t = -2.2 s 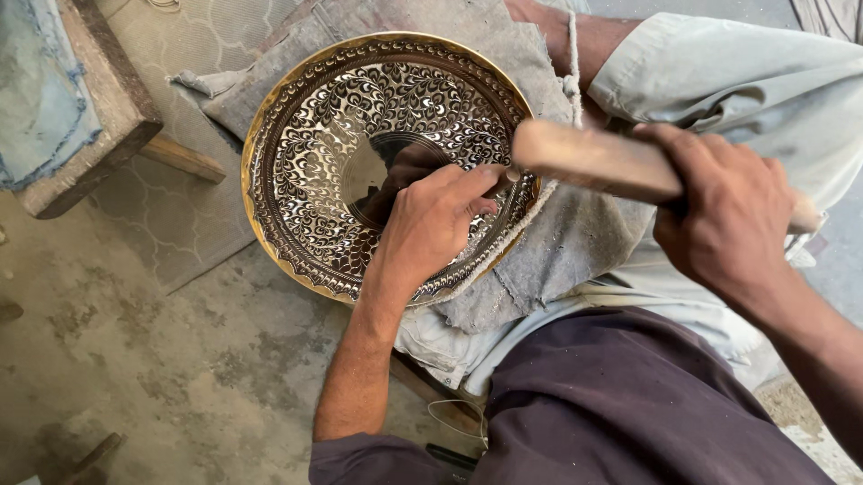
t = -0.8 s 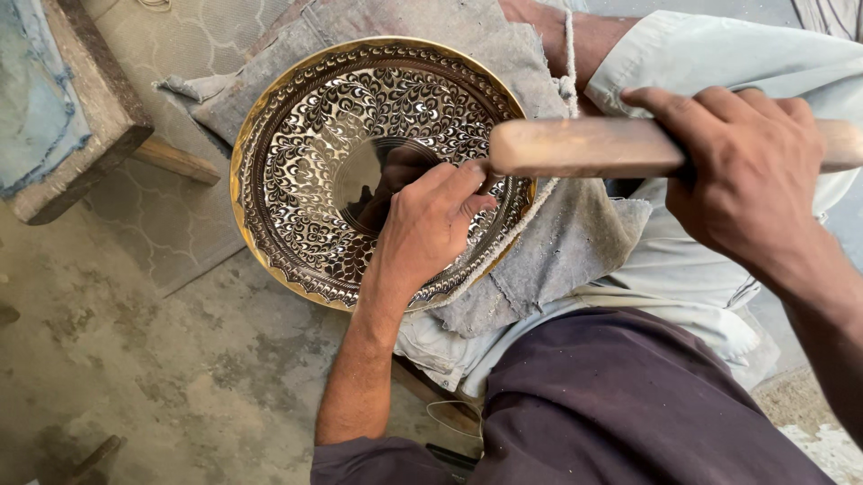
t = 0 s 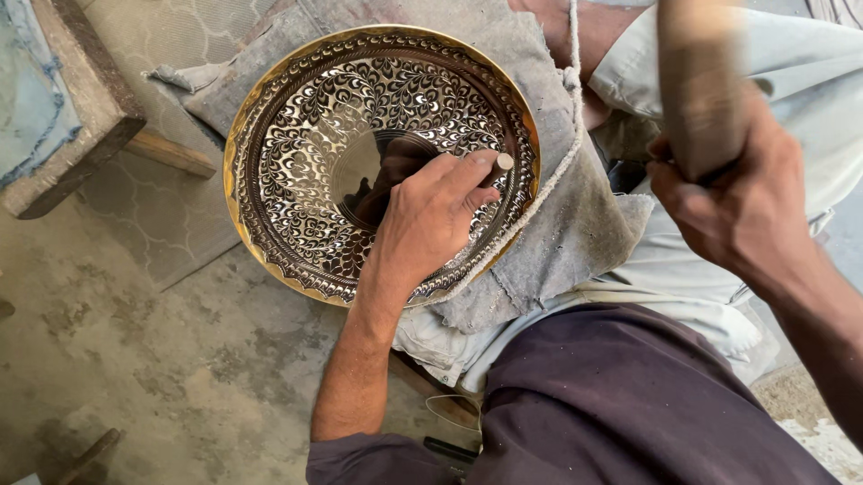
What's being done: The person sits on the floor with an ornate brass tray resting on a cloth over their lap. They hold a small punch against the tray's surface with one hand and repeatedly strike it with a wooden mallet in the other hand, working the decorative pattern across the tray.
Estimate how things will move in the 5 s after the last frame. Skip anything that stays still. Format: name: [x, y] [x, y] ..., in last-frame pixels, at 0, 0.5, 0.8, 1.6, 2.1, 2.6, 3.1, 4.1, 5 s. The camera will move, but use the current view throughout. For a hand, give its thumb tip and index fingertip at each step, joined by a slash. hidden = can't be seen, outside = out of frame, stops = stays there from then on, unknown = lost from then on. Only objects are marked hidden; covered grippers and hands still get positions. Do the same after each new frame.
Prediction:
ornate brass tray: [382, 166] [382, 166] [382, 166] [382, 166] [384, 147] [389, 148] [385, 159] stops
wooden mallet stick: [701, 94] [677, 133] [675, 152] [689, 185] [779, 213] [779, 210] [782, 175] [492, 118] [552, 113]
small punch tool: [499, 167] [501, 168] [492, 172] [475, 165] [297, 274] [372, 302] [410, 241] [429, 220] [437, 223]
left hand: [495, 188]/[497, 154] [493, 189]/[497, 156] [493, 191]/[495, 159] [471, 191]/[475, 166] [319, 275]/[291, 265] [388, 296]/[372, 289] [442, 243]/[417, 236] [462, 215]/[442, 220] [464, 216]/[446, 222]
right hand: [668, 166]/[675, 95] [674, 167]/[674, 82] [663, 173]/[661, 99] [690, 206]/[679, 145] [735, 234]/[770, 213] [733, 227]/[773, 200] [729, 213]/[776, 163] [486, 130]/[411, 102] [515, 144]/[454, 109]

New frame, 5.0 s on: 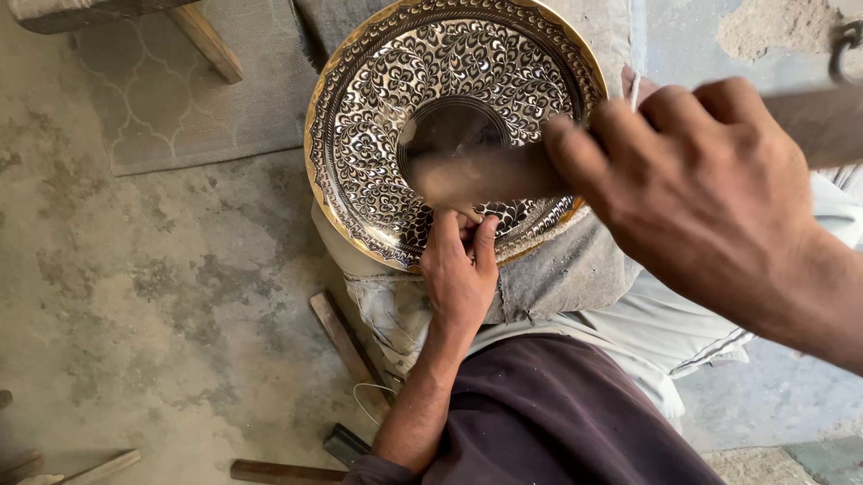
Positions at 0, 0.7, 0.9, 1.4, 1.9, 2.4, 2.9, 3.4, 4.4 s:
wooden mallet stick: [647, 148] [599, 169] [629, 175] [623, 185] [603, 170] [643, 155] [620, 115] [593, 146] [594, 133]
left hand: [495, 217]/[474, 217] [495, 217]/[476, 221] [494, 217]/[475, 217] [493, 220]/[475, 217] [487, 221]/[463, 219] [477, 217]/[460, 207] [488, 215]/[469, 202] stops
right hand: [599, 162]/[563, 110] [599, 179]/[566, 114] [603, 191]/[571, 119] [611, 194]/[580, 123] [581, 183]/[536, 121] [681, 173]/[630, 102] [636, 163]/[605, 87] [640, 163]/[577, 96] [647, 164]/[589, 101]

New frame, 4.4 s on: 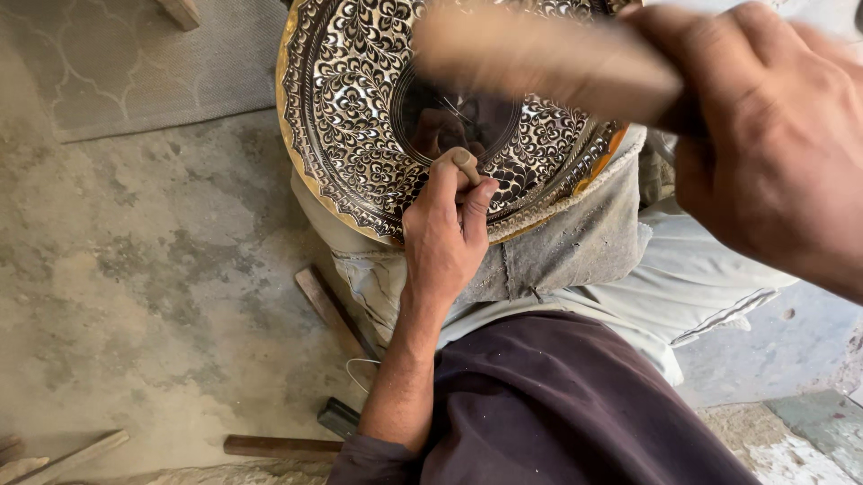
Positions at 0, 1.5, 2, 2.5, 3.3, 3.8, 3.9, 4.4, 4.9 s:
wooden mallet stick: [627, 78] [687, 116] [708, 97] [679, 74] [698, 111] [678, 107] [659, 91] [670, 129] [654, 99]
right hand: [688, 116]/[627, 37] [716, 144]/[690, 34] [682, 127]/[660, 55] [671, 121]/[658, 44] [673, 125]/[658, 50] [684, 150]/[667, 62] [679, 149]/[664, 60] [687, 142]/[668, 72] [675, 122]/[646, 35]

